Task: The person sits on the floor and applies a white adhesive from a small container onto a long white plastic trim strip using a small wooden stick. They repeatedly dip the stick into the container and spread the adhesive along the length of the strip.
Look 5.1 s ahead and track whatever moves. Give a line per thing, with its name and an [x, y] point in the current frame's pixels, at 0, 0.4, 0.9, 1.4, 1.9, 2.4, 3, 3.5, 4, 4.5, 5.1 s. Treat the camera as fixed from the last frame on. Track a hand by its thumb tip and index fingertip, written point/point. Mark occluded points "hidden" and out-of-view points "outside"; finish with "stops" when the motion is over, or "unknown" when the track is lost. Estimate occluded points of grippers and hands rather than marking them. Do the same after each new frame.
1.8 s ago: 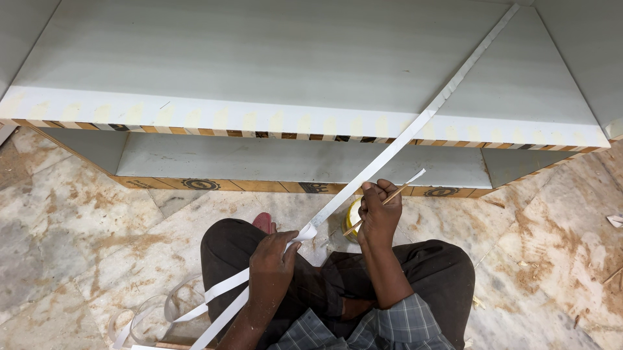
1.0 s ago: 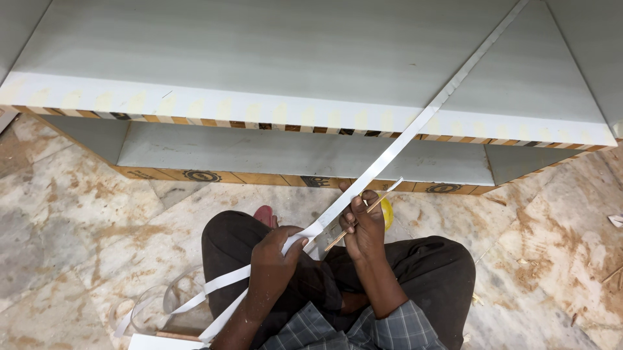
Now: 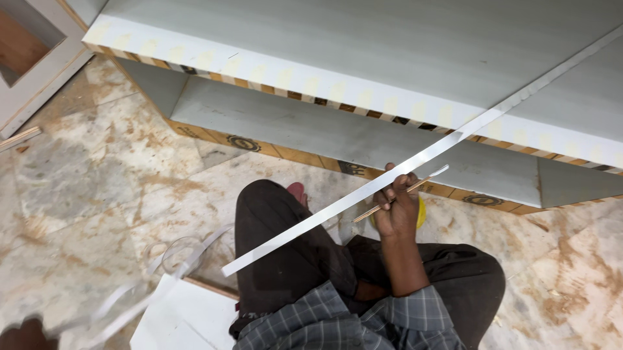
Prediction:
small wooden stick: [401, 193] [412, 189] [415, 190] [412, 190] [411, 190] [411, 189] [414, 188] [414, 188] [413, 190] [359, 238] [344, 235]
peeled backing film ribbon: [177, 249] [165, 249] stops
right hand: [405, 176]/[407, 177] [419, 172]/[416, 172] [422, 172]/[417, 172] [419, 171]/[416, 173] [420, 170]/[415, 172] [420, 170]/[414, 171] [425, 168]/[416, 167] [424, 168]/[416, 168] [426, 170]/[414, 163] [336, 232]/[351, 239] [322, 232]/[333, 233]

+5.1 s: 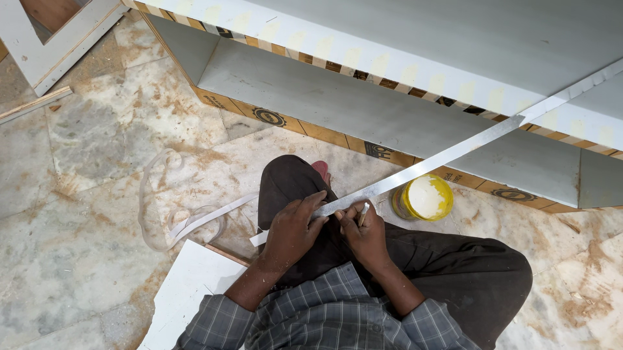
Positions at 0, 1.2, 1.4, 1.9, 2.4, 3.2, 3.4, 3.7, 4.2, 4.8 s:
long white trim strip: [465, 147] [464, 143] [464, 141] [459, 141] [451, 145] [456, 144] [454, 142] [451, 142] [444, 144] [444, 147]
small wooden stick: [361, 219] [355, 222] [355, 222] [359, 235] [461, 247] [446, 205] [459, 209] [463, 214] [482, 211] [480, 163]
right hand: [339, 214]/[350, 215] [340, 216]/[348, 216] [341, 216]/[347, 213] [354, 238]/[360, 229] [443, 241]/[440, 237] [437, 204]/[436, 203] [456, 209]/[453, 206] [470, 221]/[471, 217] [481, 214]/[473, 209] [483, 180]/[481, 168]

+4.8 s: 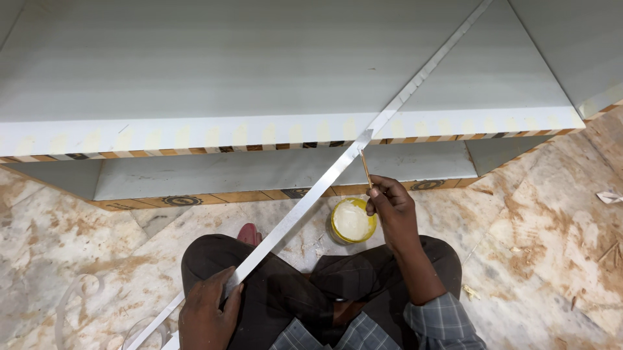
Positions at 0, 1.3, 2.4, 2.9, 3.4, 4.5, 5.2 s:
small wooden stick: [368, 177] [371, 212] [370, 173] [374, 180] [363, 177] [370, 184] [354, 208]
left hand: [240, 287]/[230, 269] [230, 305]/[219, 285] [227, 308]/[216, 290] stops
right hand: [375, 192]/[371, 180] [373, 203]/[363, 194] [375, 188]/[373, 174] [377, 195]/[377, 183] [369, 189]/[366, 176] [376, 193]/[371, 180] [355, 216]/[355, 203]

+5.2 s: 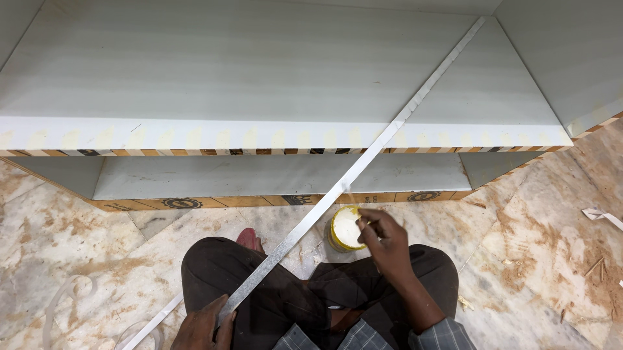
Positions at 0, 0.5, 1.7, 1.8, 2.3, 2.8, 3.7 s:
small wooden stick: [360, 216] [356, 219] [370, 201] [367, 199] [356, 210] [364, 209] [368, 204]
right hand: [361, 223]/[361, 211] [361, 230]/[362, 220] [373, 216]/[374, 207] [371, 212]/[372, 203] [359, 224]/[361, 215] [370, 223]/[371, 215] [370, 219]/[371, 209]

